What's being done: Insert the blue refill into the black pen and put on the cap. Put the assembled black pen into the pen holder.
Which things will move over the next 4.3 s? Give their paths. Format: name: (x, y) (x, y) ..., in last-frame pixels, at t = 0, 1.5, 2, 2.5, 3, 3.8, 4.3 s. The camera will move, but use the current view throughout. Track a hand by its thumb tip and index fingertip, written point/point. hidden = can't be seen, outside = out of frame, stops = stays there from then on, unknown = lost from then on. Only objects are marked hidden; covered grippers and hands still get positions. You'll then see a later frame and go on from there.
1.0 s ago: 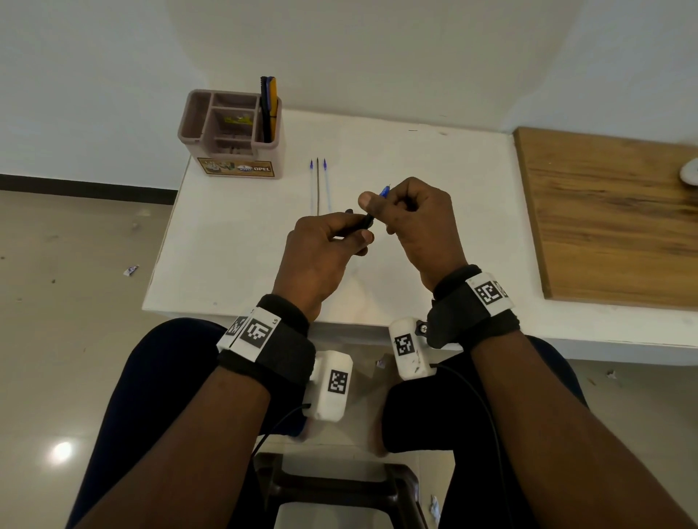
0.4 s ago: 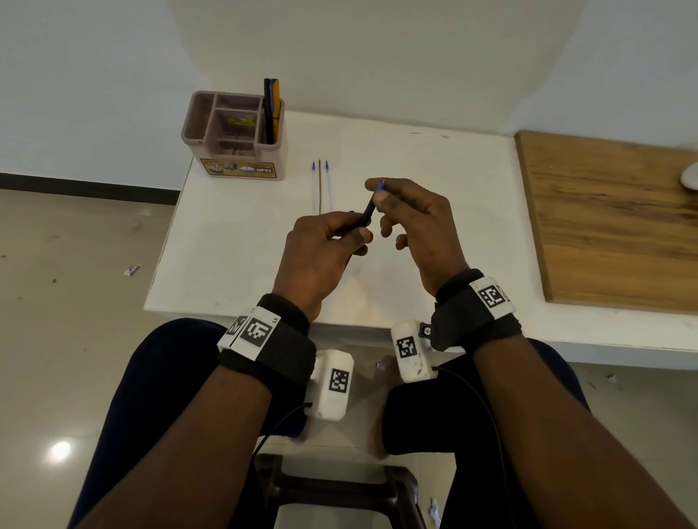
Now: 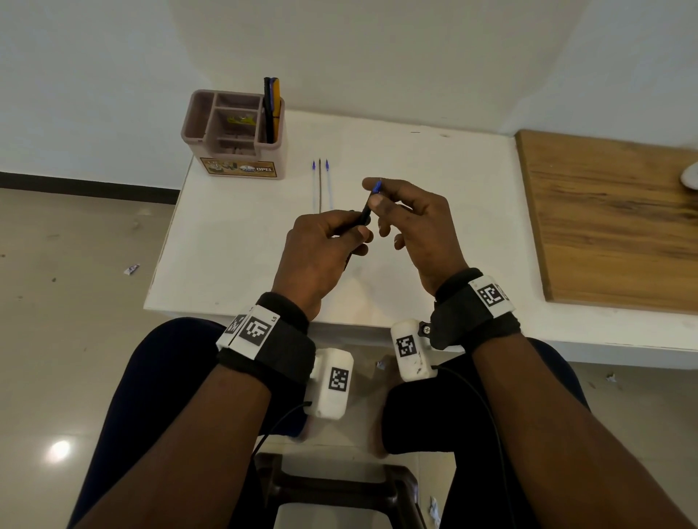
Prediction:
black pen: (363, 219) (328, 225) (367, 233) (372, 227) (363, 219) (270, 68) (264, 121)
dark blue pen cap: hidden (367, 212) (407, 188) (390, 188) (377, 186) (282, 11) (264, 93)
left hand: (360, 226)/(365, 214) (325, 232)/(331, 226) (363, 237)/(370, 236) (371, 231)/(378, 230) (360, 222)/(365, 218) (258, 177)/(240, 162) (256, 176)/(243, 164)
right hand: (378, 199)/(370, 188) (358, 219)/(358, 201) (412, 190)/(407, 163) (388, 195)/(395, 174) (372, 194)/(382, 172) (274, 38)/outside (266, 112)/(267, 75)

